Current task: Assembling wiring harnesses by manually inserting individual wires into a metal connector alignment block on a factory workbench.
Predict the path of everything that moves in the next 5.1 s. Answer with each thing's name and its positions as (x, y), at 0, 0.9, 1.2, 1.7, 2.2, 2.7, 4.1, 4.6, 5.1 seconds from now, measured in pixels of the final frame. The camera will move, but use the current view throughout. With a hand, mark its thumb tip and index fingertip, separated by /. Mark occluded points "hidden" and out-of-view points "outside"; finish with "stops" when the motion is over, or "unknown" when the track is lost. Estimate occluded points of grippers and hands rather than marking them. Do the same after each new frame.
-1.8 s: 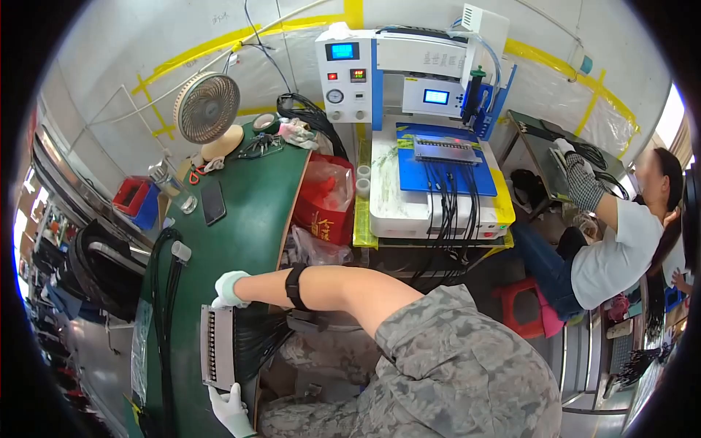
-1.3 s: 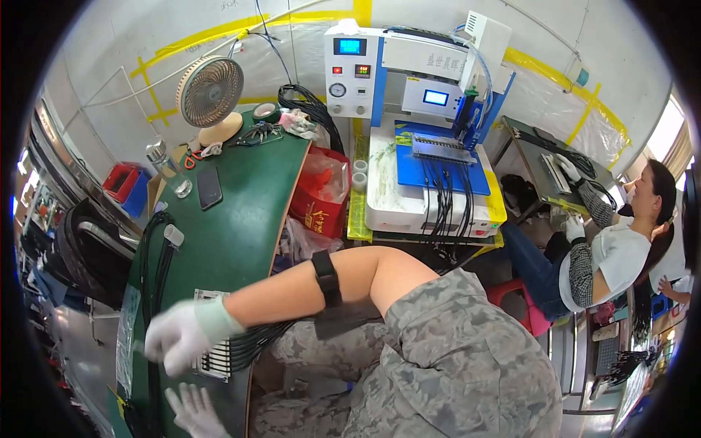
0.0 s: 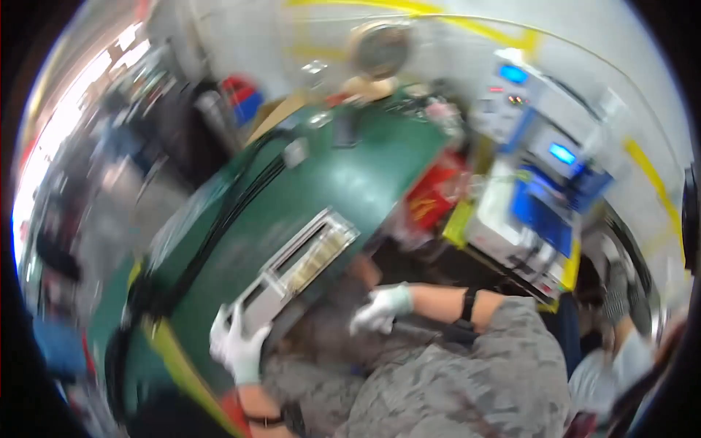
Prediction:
bundle of black cables: (334, 323) (477, 266) (476, 272) (447, 302) (452, 312) (453, 315) (499, 321) (499, 323) (492, 318)
left hand: (265, 329)/(236, 305) (427, 273)/(432, 262) (444, 245)/(454, 253) (416, 240)/(418, 260) (410, 248)/(415, 276) (410, 251)/(416, 278) (397, 245)/(410, 283) (360, 236)/(377, 273) (285, 209)/(319, 244)
right hand: (353, 319)/(353, 332) (465, 302)/(453, 311) (448, 307)/(438, 314) (415, 315)/(407, 315) (413, 322)/(412, 318) (412, 328)/(407, 321) (426, 326)/(427, 321) (431, 326)/(430, 323) (432, 329)/(430, 312)

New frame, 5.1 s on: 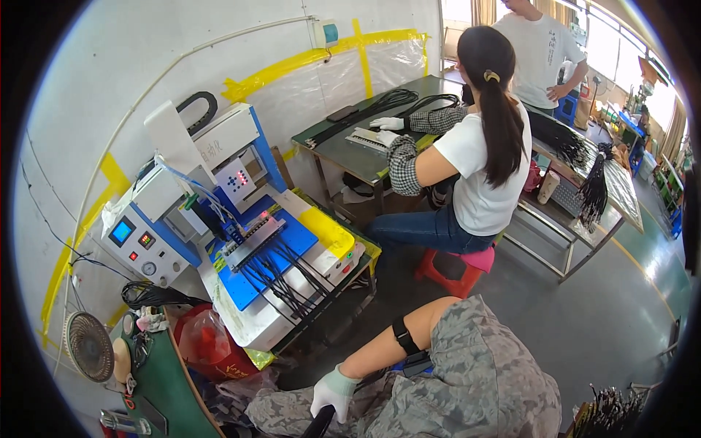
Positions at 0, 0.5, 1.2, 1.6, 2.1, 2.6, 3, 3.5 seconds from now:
bundle of black cables: (320, 423) (308, 423) outside outside hidden hidden hidden hidden
right hand: (342, 424)/(325, 419) (325, 416)/(320, 410) (319, 407)/(304, 400) (281, 434)/(265, 428) outside outside outside outside

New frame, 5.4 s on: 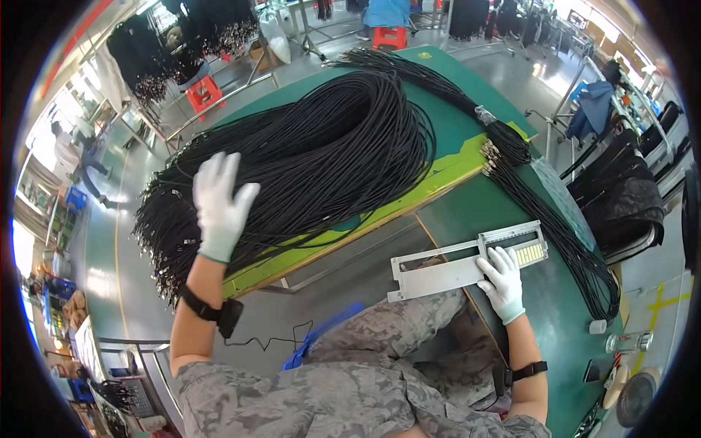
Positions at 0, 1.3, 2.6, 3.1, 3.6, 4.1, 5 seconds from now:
metal connector alignment block: (466, 267) (468, 266) (467, 265) (467, 266) (468, 261) (480, 258) (480, 258)
bundle of black cables: hidden hidden (361, 103) (360, 85) (311, 109) (330, 182) (288, 91)
left hand: (259, 188)/(238, 155) (384, 94)/(365, 92) (357, 84)/(362, 87) (380, 88)/(372, 90) (301, 45)/(310, 51) (403, 240)/(395, 234) (198, 139)/(192, 124)
right hand: (477, 285)/(482, 260) (472, 288)/(480, 262) (473, 288)/(482, 262) (474, 288)/(481, 262) (477, 285)/(488, 257) (416, 210)/(397, 220) outside

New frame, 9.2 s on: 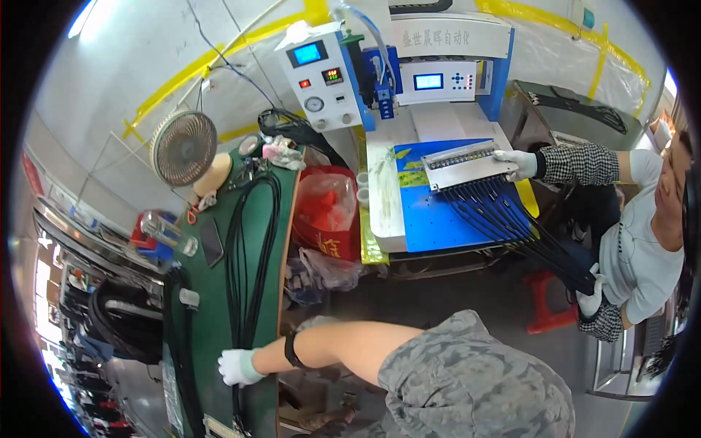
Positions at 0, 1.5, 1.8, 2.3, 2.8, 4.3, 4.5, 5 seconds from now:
metal connector alignment block: (222, 429) hidden hidden outside outside outside stops
bundle of black cables: (250, 290) (243, 259) (242, 270) (232, 326) (226, 358) (224, 369) stops
left hand: outside (224, 359)/(212, 353) (236, 368)/(223, 362) outside outside outside stops
right hand: (242, 388)/(235, 380) (230, 365)/(221, 343) (244, 380)/(229, 357) (252, 394)/(218, 383) (233, 406)/(216, 403) (265, 437)/(255, 435) outside outside

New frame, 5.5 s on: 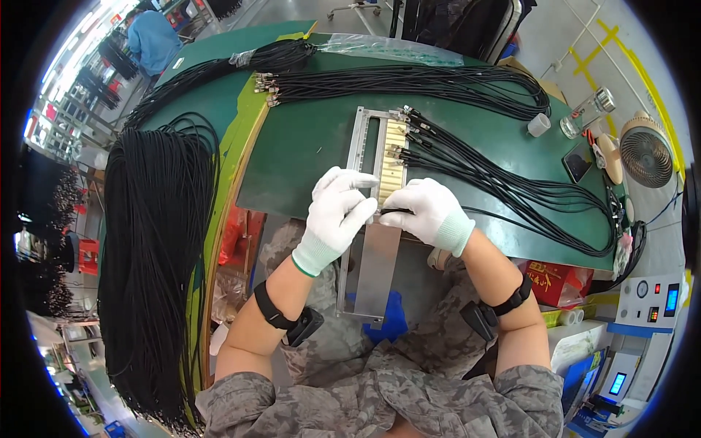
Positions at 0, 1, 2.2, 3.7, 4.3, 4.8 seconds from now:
single black cable with connector: (476, 211) (409, 198) (468, 211) stops
single black cable with connector: hidden hidden (457, 194) (387, 198) stops
single black cable with connector: hidden hidden hidden (405, 161) (389, 192) (387, 186)
left hand: (367, 201)/(361, 212) (339, 187)/(340, 181) (367, 195)/(361, 192) (378, 202)/(372, 188) (364, 189)/(360, 191) (344, 178)/(340, 182)
right hand: (380, 219)/(385, 206) (422, 200)/(425, 196) (380, 208)/(383, 200) (424, 169)/(429, 165) (391, 206)/(394, 191) (402, 189)/(409, 188)

